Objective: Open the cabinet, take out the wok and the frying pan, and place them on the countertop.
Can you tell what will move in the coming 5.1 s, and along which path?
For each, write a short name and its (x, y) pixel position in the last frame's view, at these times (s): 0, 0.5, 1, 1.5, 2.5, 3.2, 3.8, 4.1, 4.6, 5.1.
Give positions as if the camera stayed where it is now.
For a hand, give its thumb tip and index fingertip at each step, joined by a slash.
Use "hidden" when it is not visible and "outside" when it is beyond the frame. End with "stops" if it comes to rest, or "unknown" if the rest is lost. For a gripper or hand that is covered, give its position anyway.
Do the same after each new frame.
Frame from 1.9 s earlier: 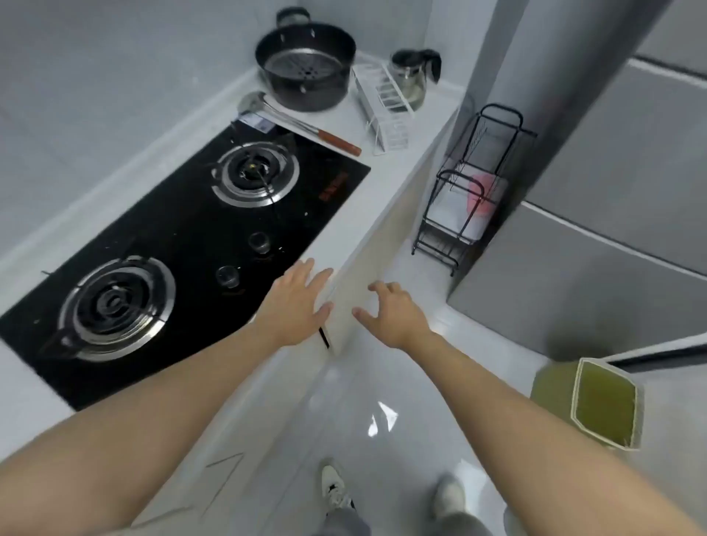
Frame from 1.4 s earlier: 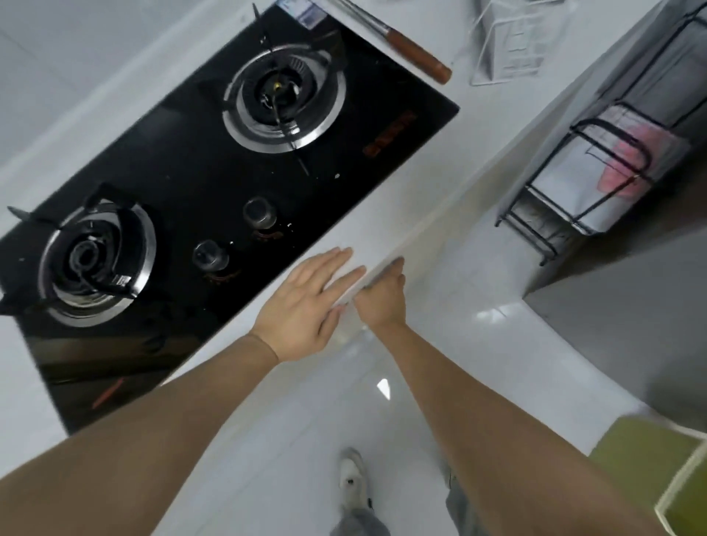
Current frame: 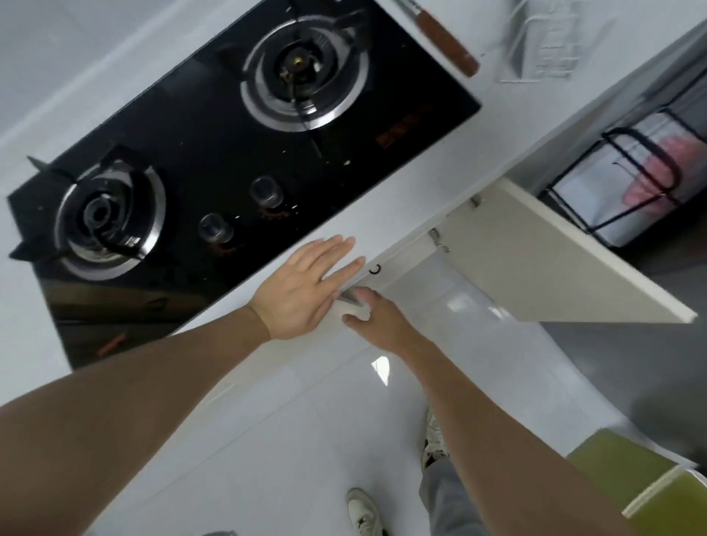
cream cabinet door: (285, 356) (282, 354) (276, 427) (232, 440) stops
black wok with wooden handle: (374, 267) (374, 267) (374, 267) (374, 267) (379, 268) (386, 254) (386, 254) (388, 254) (390, 265) (402, 351)
large glass lid with wooden knob: hidden hidden hidden hidden hidden (388, 254) (390, 256) (392, 254) (394, 265) (403, 357)
left hand: (335, 285)/(357, 255) (341, 290)/(356, 256) (290, 359)/(295, 315) (286, 376)/(297, 329) (354, 272)/(368, 243) (353, 274)/(367, 242) (429, 306)/(432, 302) (430, 287)/(427, 302) (429, 312)/(433, 301) (445, 422)/(454, 408)
right hand: (344, 316)/(350, 291) (307, 344)/(328, 322) (278, 530)/(306, 497) (249, 501)/(279, 492) (377, 274)/(369, 276) (415, 317)/(415, 324) (415, 326)/(419, 334) (414, 333)/(417, 338) (423, 353)/(428, 360) (425, 485)/(431, 497)

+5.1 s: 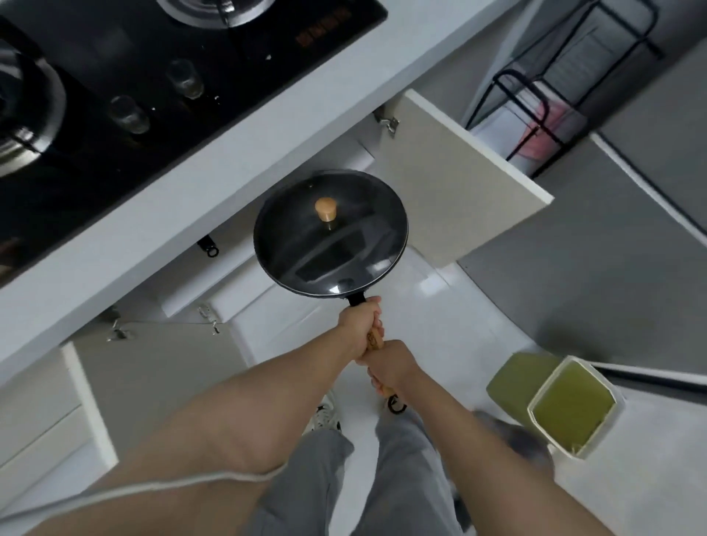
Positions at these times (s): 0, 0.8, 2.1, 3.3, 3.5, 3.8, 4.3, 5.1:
black wok with wooden handle: (331, 238) (408, 310) outside outside outside outside stops
large glass lid with wooden knob: (330, 230) (435, 429) outside outside outside outside stops
left hand: (377, 315)/(385, 302) outside outside outside outside outside outside (165, 249)/(175, 221)
right hand: (362, 364)/(368, 369) outside unknown

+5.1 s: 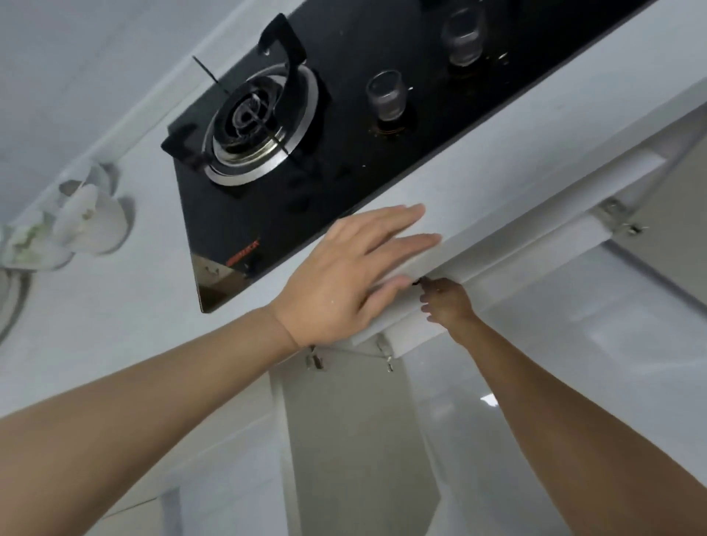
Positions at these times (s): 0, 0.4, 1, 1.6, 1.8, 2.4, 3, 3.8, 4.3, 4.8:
cream cabinet door: (353, 448) (353, 448) (353, 448) (353, 448) (353, 448) (353, 448) (353, 448) (353, 448) (353, 448) (389, 475)
small black frying pan: (421, 283) (424, 291) (432, 330) (469, 285) (549, 363) hidden outside outside outside outside
small glass lid with dark knob: hidden hidden hidden (467, 278) (545, 349) hidden outside outside outside outside
right hand: (422, 281)/(423, 294) (441, 314)/(441, 321) (407, 311)/(412, 316) (494, 421)/(516, 432) outside unknown

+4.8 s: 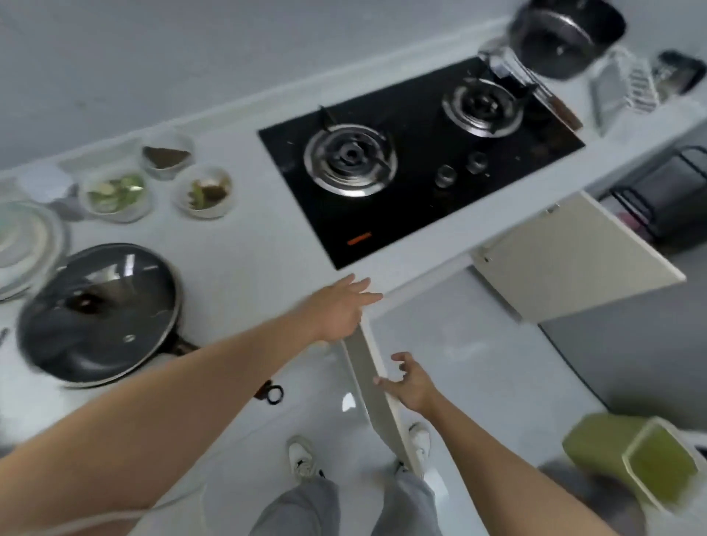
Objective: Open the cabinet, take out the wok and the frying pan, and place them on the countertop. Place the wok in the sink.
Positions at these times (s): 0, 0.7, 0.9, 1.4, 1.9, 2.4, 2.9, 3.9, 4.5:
cream cabinet door: (569, 260) (569, 260) (569, 260) (555, 261) (543, 241) (584, 214) (681, 248) hidden hidden
cream cabinet door: (381, 392) (378, 317) (393, 317) (393, 317) (393, 317) (393, 317) (393, 317) hidden hidden
left hand: (357, 307)/(380, 288) (415, 287)/(435, 260) (463, 263)/(464, 243) (544, 211)/(566, 187) (552, 218)/(563, 193) (546, 215)/(540, 201) (310, 355)/(303, 333) (45, 449)/(49, 452) outside
right hand: (374, 382)/(391, 362) (474, 290)/(473, 279) (504, 268)/(510, 254) (625, 244)/(642, 226) (579, 247)/(582, 242) (558, 230)/(565, 245) (315, 353)/(335, 351) outside/(3, 501) outside

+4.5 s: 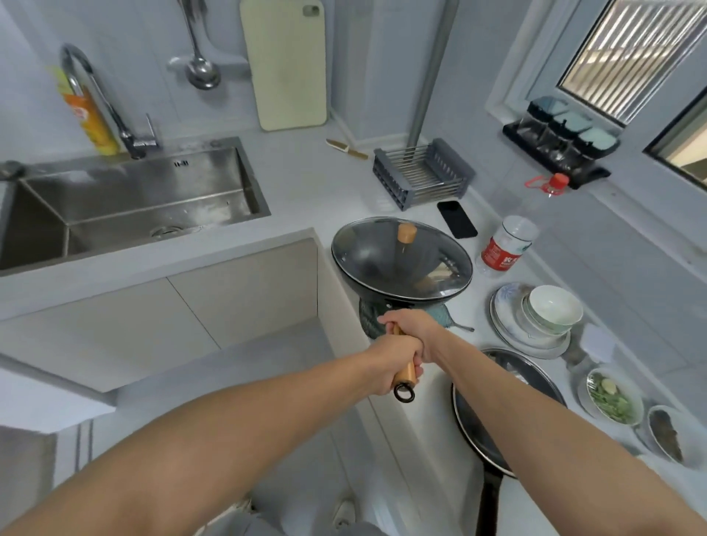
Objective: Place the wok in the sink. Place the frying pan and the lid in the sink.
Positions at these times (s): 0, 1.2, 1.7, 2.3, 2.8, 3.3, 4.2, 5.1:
black wok with wooden handle: (402, 267) (87, 180) (75, 205) (87, 207) (93, 220) (102, 227) stops
large glass lid with wooden knob: (403, 256) (79, 168) (67, 197) (80, 199) (86, 213) (98, 218) stops
small black frying pan: (508, 409) (508, 409) (508, 409) (508, 409) (508, 409) (508, 409) (504, 409) (334, 198)
small glass lid with dark knob: (511, 403) (511, 403) (511, 403) (511, 403) (511, 403) (511, 403) (509, 408) (336, 194)
left hand: (415, 358)/(416, 353) (91, 213)/(92, 211) (70, 221)/(73, 222) (67, 220)/(65, 220) (55, 247)/(53, 258) (152, 212)/(157, 214) (520, 446)/(553, 423) (357, 171)/(348, 166)
right hand: (380, 322)/(392, 330) (60, 213)/(65, 205) (44, 225)/(50, 216) (51, 222)/(48, 217) (45, 236)/(82, 240) (170, 238)/(172, 248) (468, 504)/(474, 514) (335, 270)/(347, 282)

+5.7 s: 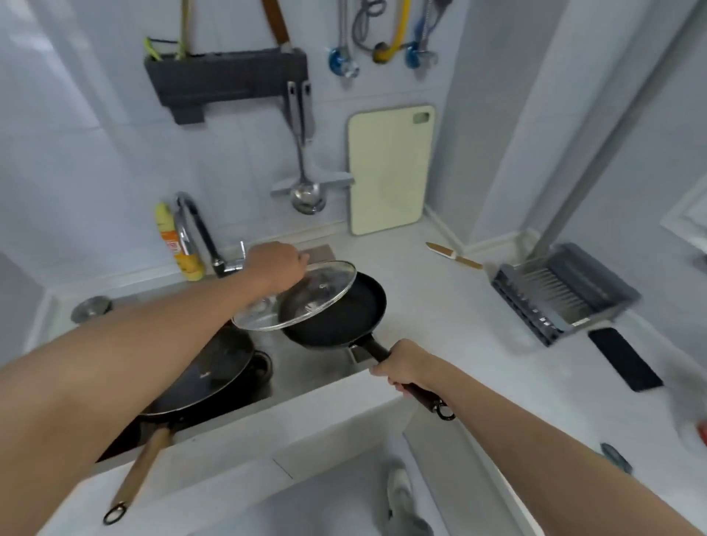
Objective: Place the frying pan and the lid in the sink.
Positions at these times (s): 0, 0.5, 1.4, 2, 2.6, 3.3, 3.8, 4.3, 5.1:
large glass lid with wooden knob: (199, 368) (199, 368) (199, 368) (199, 368) (199, 368) (199, 368) (199, 368) (182, 366) (195, 349)
small black frying pan: (337, 311) (311, 310) (294, 330) (295, 318) stops
small glass lid with dark knob: (296, 295) (268, 292) (240, 304) (355, 261) (381, 255) stops
left hand: (307, 253)/(285, 272) (261, 264)/(249, 285) (219, 287)/(224, 308) (357, 240)/(342, 245) (391, 241)/(375, 238) (377, 246)/(364, 233) (176, 344)/(160, 350) (114, 396)/(113, 397) (127, 379)/(128, 376)
right hand: (378, 371)/(391, 377) (350, 331)/(363, 336) (337, 343)/(340, 347) (385, 256)/(382, 250) (413, 247)/(410, 243) (382, 245)/(394, 232) (220, 312)/(221, 300) (161, 365)/(172, 339) (176, 329)/(187, 325)

